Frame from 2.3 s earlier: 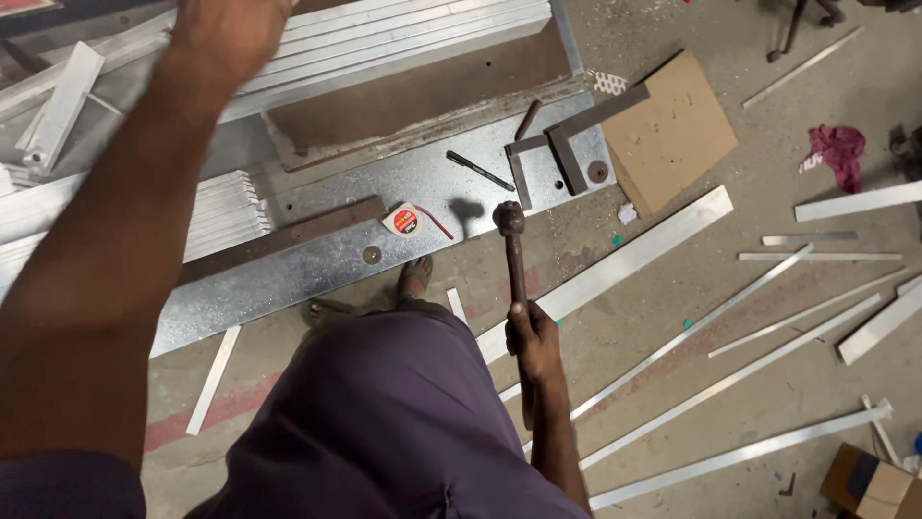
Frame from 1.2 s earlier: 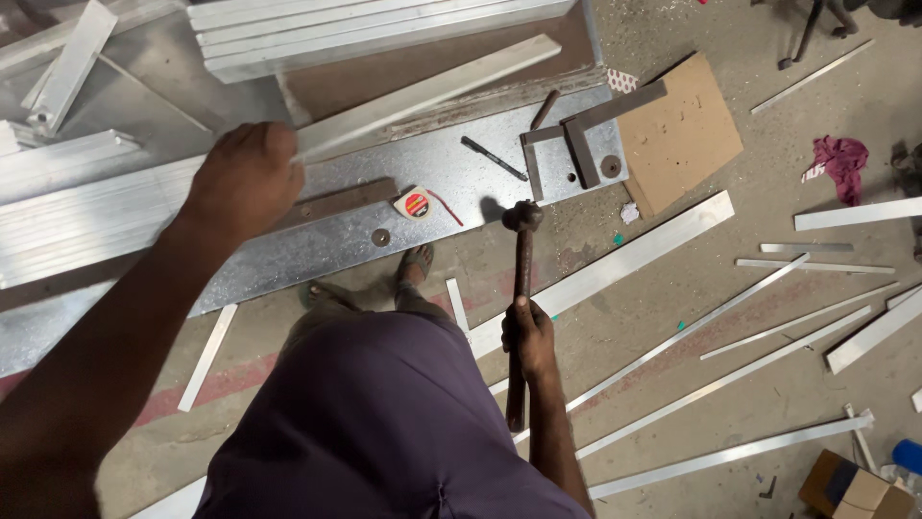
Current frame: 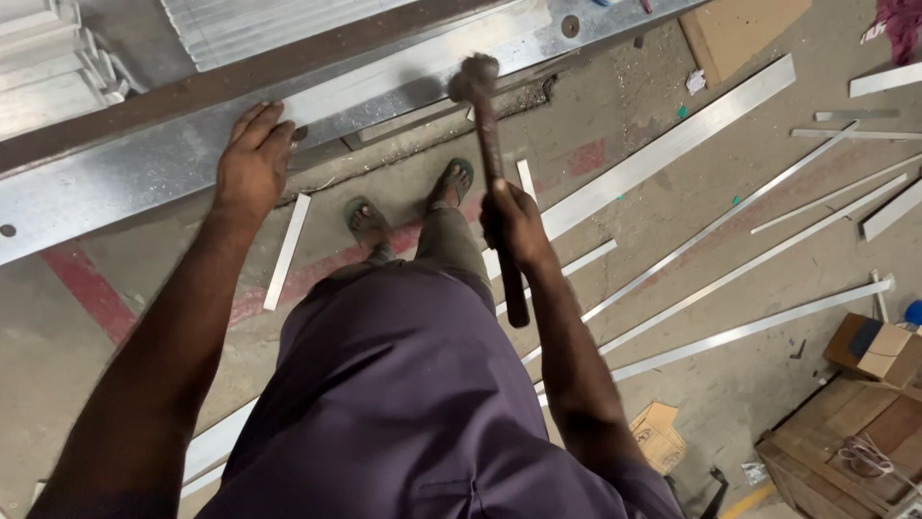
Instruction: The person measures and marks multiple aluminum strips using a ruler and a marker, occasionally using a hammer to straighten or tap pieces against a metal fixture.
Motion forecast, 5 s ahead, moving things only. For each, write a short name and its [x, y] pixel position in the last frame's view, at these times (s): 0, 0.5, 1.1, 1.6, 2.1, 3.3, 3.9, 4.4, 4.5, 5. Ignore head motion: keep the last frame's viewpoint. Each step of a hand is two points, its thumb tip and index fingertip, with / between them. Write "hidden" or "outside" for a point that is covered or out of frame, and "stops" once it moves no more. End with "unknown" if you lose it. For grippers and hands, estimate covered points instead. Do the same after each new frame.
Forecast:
ball-peen hammer: [494, 173] [403, 172] [543, 304] [526, 313] [518, 303] [523, 275] [539, 266] [537, 276] [533, 280] [491, 304]
flat aluminum strip: [415, 66] [405, 70] [445, 175] [507, 166] [503, 153] outside hidden hidden hidden hidden
flat aluminum strip: outside outside outside outside outside outside outside outside outside [647, 19]
left hand: [285, 142]/[290, 126] [298, 154]/[285, 125] [386, 235]/[396, 265] [496, 210]/[531, 253] [489, 192]/[511, 230] outside outside [405, 73]/[384, 53] [487, 59]/[471, 34] [649, 16]/outside
right hand: [499, 180]/[488, 206] [409, 179]/[409, 207] [550, 300]/[526, 315] [538, 297]/[517, 315] [524, 288]/[506, 307] [523, 279]/[512, 300] [540, 267]/[528, 288] [537, 276]/[525, 297] [532, 280]/[519, 300] [492, 307]/[477, 324]

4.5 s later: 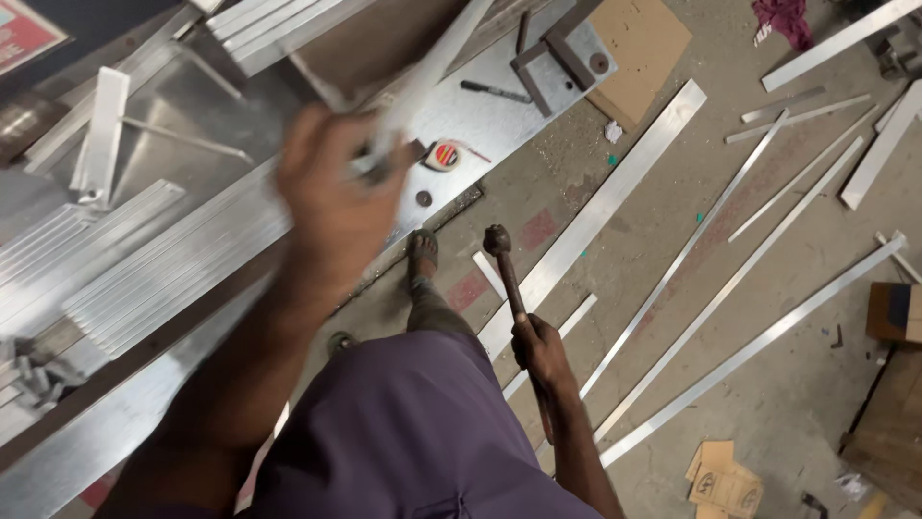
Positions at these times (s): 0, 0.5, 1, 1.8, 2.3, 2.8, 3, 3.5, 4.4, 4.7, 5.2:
ball-peen hammer: [519, 313] [489, 348] [494, 342] [496, 348] [506, 340] [512, 340] [518, 333] [526, 333] stops
flat aluminum strip: [436, 65] [526, 74] [513, 87] [418, 59] [342, 46] outside hidden hidden hidden hidden hidden
flat aluminum strip: hidden hidden hidden hidden hidden outside outside [339, 34] [512, 32] [543, 83] [476, 79]
left hand: [400, 146]/[380, 133] [514, 78]/[503, 61] [514, 81]/[492, 71] [377, 102]/[390, 99] [291, 94]/[303, 77] outside/[159, 13] [179, 16]/[196, 46] [238, 106]/[204, 78] [536, 98]/[524, 46] [541, 95]/[521, 42] [487, 142]/[452, 87]
right hand: [517, 313]/[513, 335] [490, 350]/[483, 371] [495, 347]/[486, 369] [497, 350]/[489, 373] [508, 339]/[500, 363] [515, 340]/[505, 363] [522, 331]/[511, 354] [531, 329]/[518, 351] stops

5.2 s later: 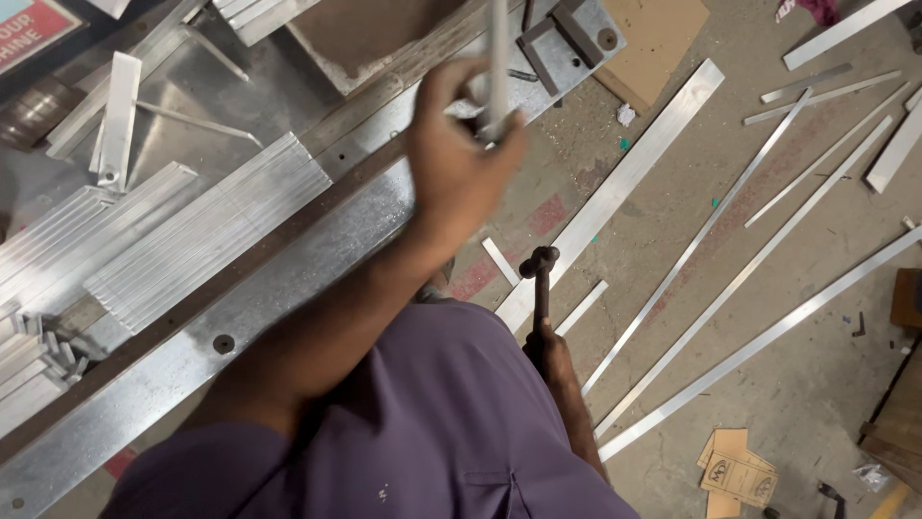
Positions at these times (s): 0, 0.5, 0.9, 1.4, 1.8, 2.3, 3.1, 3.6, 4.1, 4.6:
ball-peen hammer: [542, 324] [542, 322] [542, 318] [542, 311] [541, 312] [542, 308] [561, 282] [403, 307] [369, 290] [372, 302]
flat aluminum strip: [497, 61] [495, 58] [543, 52] [526, 49] [529, 51] [491, 69] [390, 212] [371, 247] stops
left hand: [514, 118]/[481, 62] [479, 115]/[495, 122] [519, 59]/[550, 75] [514, 56]/[541, 69] [515, 65]/[546, 78] [487, 109]/[502, 105] [327, 287]/[325, 252] [295, 317]/[260, 301] [278, 322]/[258, 302] [293, 313]/[285, 292]
right hand: [547, 316]/[538, 346] [547, 314]/[540, 343] [546, 312]/[537, 336] [547, 308]/[539, 333] [544, 307]/[536, 336] [545, 304]/[536, 331] [566, 279]/[565, 305] [414, 308]/[426, 322] [373, 291]/[396, 303] [379, 306]/[395, 320]

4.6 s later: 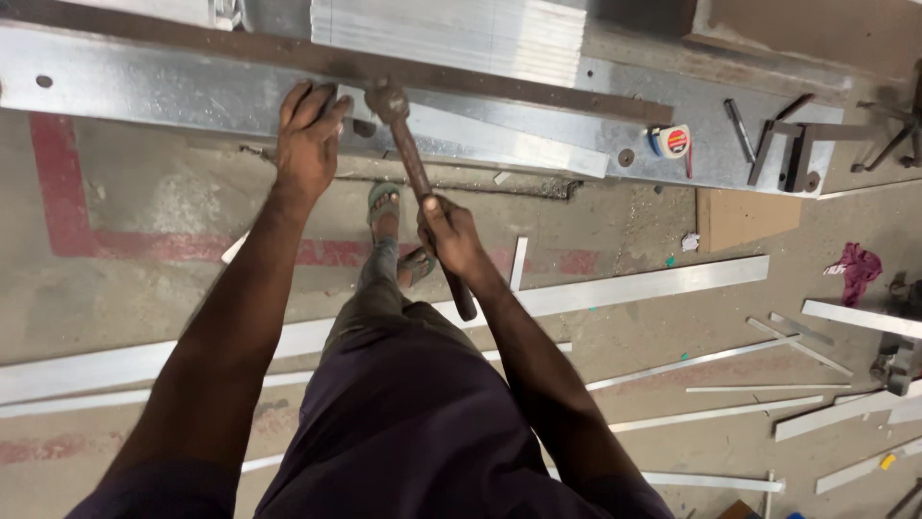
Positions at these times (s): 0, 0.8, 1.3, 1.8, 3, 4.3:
ball-peen hammer: [422, 190] [514, 285] [505, 383] [502, 376] [518, 357] [544, 354]
flat aluminum strip: [473, 138] [438, 122] outside hidden hidden hidden
flat aluminum strip: hidden hidden hidden hidden outside [618, 48]
left hand: [333, 130]/[347, 103] [385, 153]/[380, 91] [475, 10]/outside unknown
right hand: [429, 200]/[422, 225] [518, 285]/[506, 309] [513, 382]/[484, 398] [506, 379]/[474, 389] [525, 355]/[495, 372] [555, 349]/[527, 369]

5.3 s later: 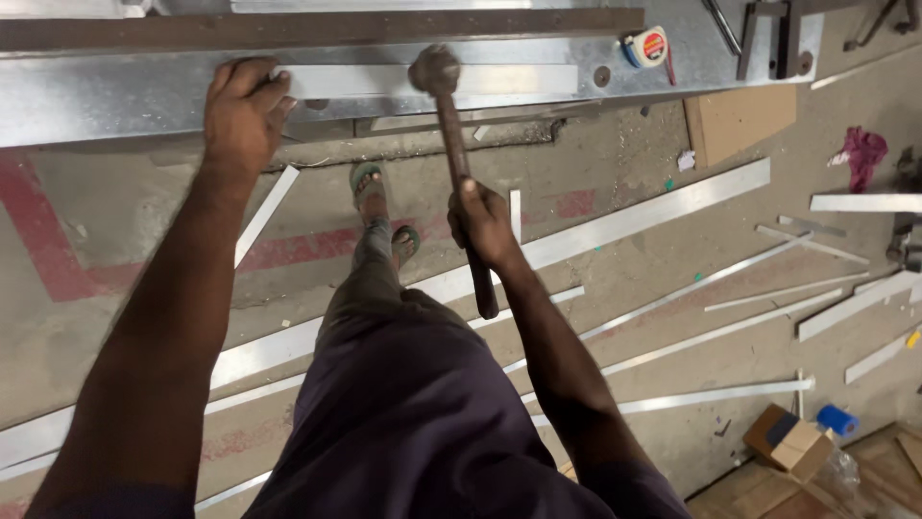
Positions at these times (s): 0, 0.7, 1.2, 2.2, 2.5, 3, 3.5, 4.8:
ball-peen hammer: [460, 170] [410, 150] [472, 161] [412, 178] [505, 289] [529, 353] [526, 331] [484, 347]
flat aluminum strip: [425, 81] [426, 82] [432, 75] [427, 71] [432, 64] [534, 159] [613, 149] hidden
left hand: [288, 107]/[286, 85] [289, 98]/[290, 80] [291, 93]/[292, 77] [309, 109]/[280, 65] [295, 93]/[299, 66] [486, 204]/[497, 246] [601, 173]/[617, 222] outside
right hand: [467, 178]/[458, 211] [425, 175]/[410, 195] [473, 198]/[450, 214] [417, 175]/[412, 210] [508, 281]/[493, 308] [543, 341]/[517, 359] [534, 323]/[514, 348] [493, 343]/[467, 364]

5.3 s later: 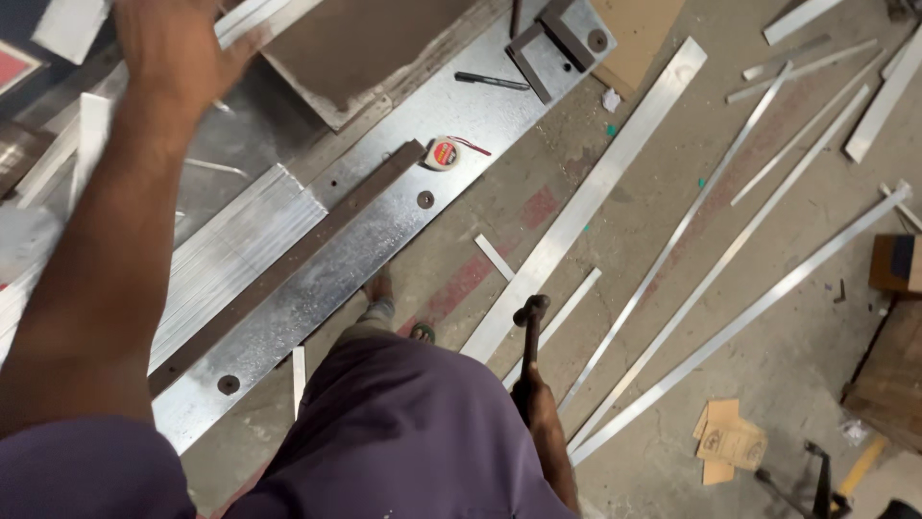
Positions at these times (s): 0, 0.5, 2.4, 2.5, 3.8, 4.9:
ball-peen hammer: [529, 368] [524, 354] [428, 143] [474, 118] stops
stack of aluminum strips: [271, 17] [285, 16] outside outside [344, 45] [350, 44]
right hand: [533, 358]/[527, 387] [527, 349]/[516, 382] [442, 178]/[406, 139] [463, 100]/[454, 46] [466, 31]/outside outside

